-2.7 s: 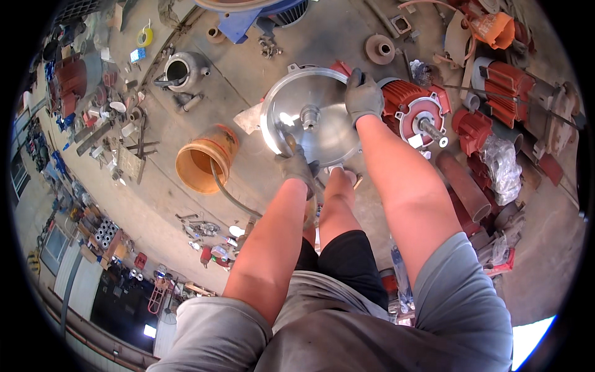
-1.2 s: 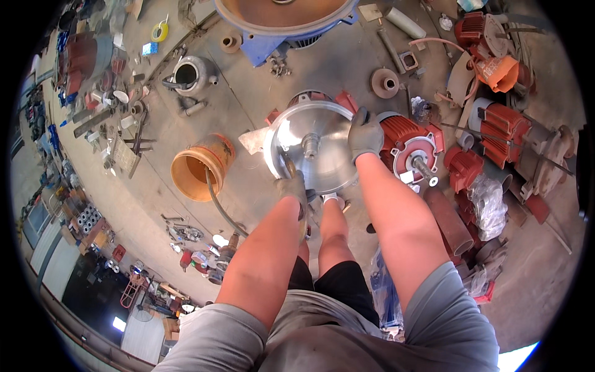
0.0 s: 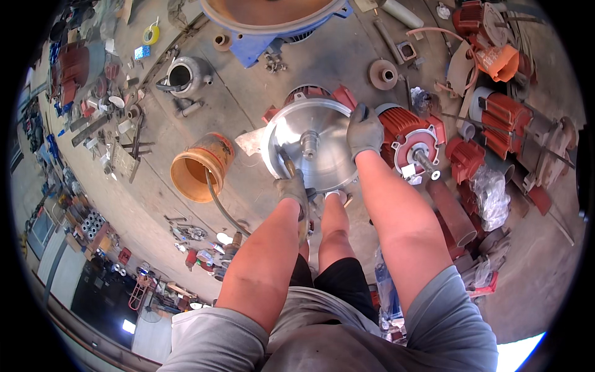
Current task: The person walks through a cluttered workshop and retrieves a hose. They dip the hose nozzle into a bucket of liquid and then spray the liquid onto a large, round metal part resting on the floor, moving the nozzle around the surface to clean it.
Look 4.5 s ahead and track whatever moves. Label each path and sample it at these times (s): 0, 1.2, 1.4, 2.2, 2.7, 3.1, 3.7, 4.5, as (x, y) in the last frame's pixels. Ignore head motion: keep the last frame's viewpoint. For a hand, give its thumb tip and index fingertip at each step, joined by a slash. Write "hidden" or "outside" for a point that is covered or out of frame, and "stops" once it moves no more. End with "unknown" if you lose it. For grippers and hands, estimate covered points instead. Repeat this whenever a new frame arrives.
dark rubber hose with brass nozzle: (239, 228) (235, 228) (235, 230) (230, 236) (228, 240) (230, 247) (239, 255) (240, 258)
red motor with round silver pump housing: (311, 143) (313, 140) (312, 140) (296, 157) (291, 163) (282, 170) (280, 168) (277, 171)
left hand: (299, 169)/(288, 180) (301, 169)/(294, 174) (300, 168)/(292, 174) (286, 177)/(285, 182) (281, 183)/(278, 187) (273, 183)/(271, 188) (265, 176)/(270, 186) (265, 182)/(267, 188)
right hand: (359, 105)/(361, 112) (346, 115)/(354, 98) (352, 113)/(352, 105) (329, 135)/(334, 123) (318, 149)/(331, 129) (305, 149)/(314, 126) (300, 141)/(304, 124) (293, 143)/(296, 126)

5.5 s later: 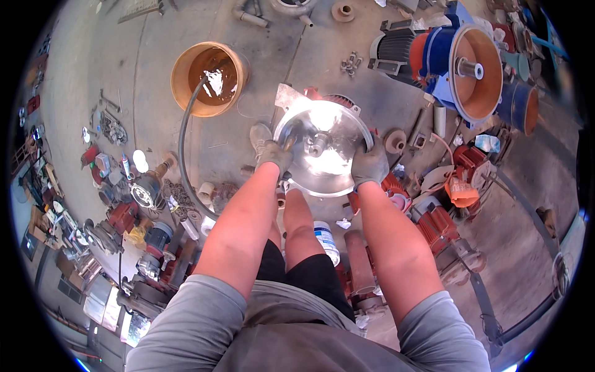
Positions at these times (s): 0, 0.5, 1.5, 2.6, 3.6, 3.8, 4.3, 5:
dark rubber hose with brass nozzle: (193, 196) (190, 190) (186, 181) (185, 180) (185, 185) (184, 187) stops
left hand: (294, 139)/(275, 147) (296, 147)/(279, 149) (293, 144)/(276, 147) (292, 142)/(279, 146) (290, 141)/(275, 144) (288, 135)/(274, 144) (288, 132)/(273, 144) (284, 131)/(272, 143)

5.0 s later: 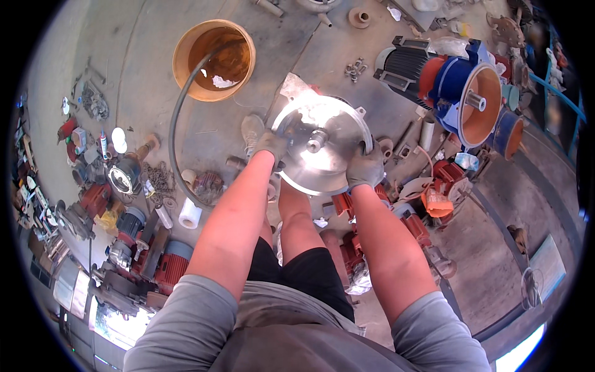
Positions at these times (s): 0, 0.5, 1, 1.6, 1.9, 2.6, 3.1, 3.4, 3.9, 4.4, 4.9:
dark rubber hose with brass nozzle: (178, 181) (178, 184) (178, 187) (179, 189) (179, 189) (179, 190) (179, 189) (178, 190) (180, 193) (168, 205) (196, 189)
red motor with round silver pump housing: (319, 141) (321, 141) (323, 143) (325, 144) (326, 145) (326, 145) (328, 146) (327, 146) (324, 144) (328, 146) (351, 147)
left hand: (293, 129)/(275, 139) (287, 135)/(275, 142) (284, 144)/(276, 141) (285, 140)/(274, 140) (285, 142)/(275, 142) (286, 137)/(276, 142) (287, 136)/(277, 143) (288, 139)/(282, 146) (281, 136)/(263, 135) (247, 158)/(241, 149) (204, 108)/(207, 111)
right hand: (361, 146)/(369, 141) (357, 146)/(367, 142) (358, 146)/(370, 142) (357, 147)/(371, 142) (358, 149)/(370, 144) (357, 148)/(369, 143) (358, 149)/(370, 143) (357, 149)/(369, 144) (357, 146)/(367, 142) (366, 148)/(374, 144) (393, 149)/(397, 152)

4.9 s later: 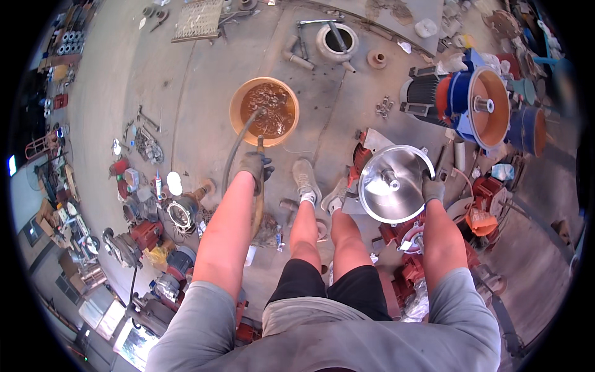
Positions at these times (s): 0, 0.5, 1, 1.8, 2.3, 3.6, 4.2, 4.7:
dark rubber hose with brass nozzle: (256, 219) (242, 228) (254, 128) (245, 210) (267, 160) (262, 143) (252, 125) (255, 117)
red motor with round silver pump housing: (392, 181) (386, 184) (379, 181) (404, 201) stops
left hand: (262, 150)/(264, 153) (254, 155)/(255, 156) (266, 137)/(263, 146) (266, 125)/(265, 135) (252, 160)/(257, 141) (231, 114)/(230, 129) (261, 93)/(263, 97) (272, 104)/(274, 119)
right hand: (425, 170)/(430, 172) (427, 174)/(431, 177) (425, 182)/(442, 175) (246, 180)/(249, 182) (303, 122)/(305, 127) (290, 76)/(292, 89) (309, 125)/(312, 125) (360, 324)/(359, 322)

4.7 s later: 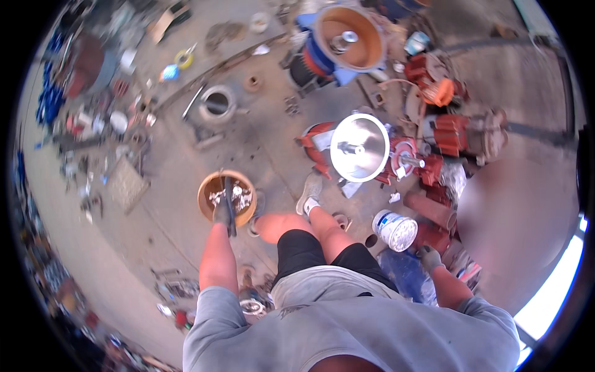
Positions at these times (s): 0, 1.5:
dark rubber hose with brass nozzle: (231, 212) (316, 239)
orange plastic bucket: (227, 198) (317, 217)
left hand: (231, 194)/(242, 200) (332, 229)/(310, 218)
right hand: (428, 253)/(427, 252) (264, 326)/(257, 323)

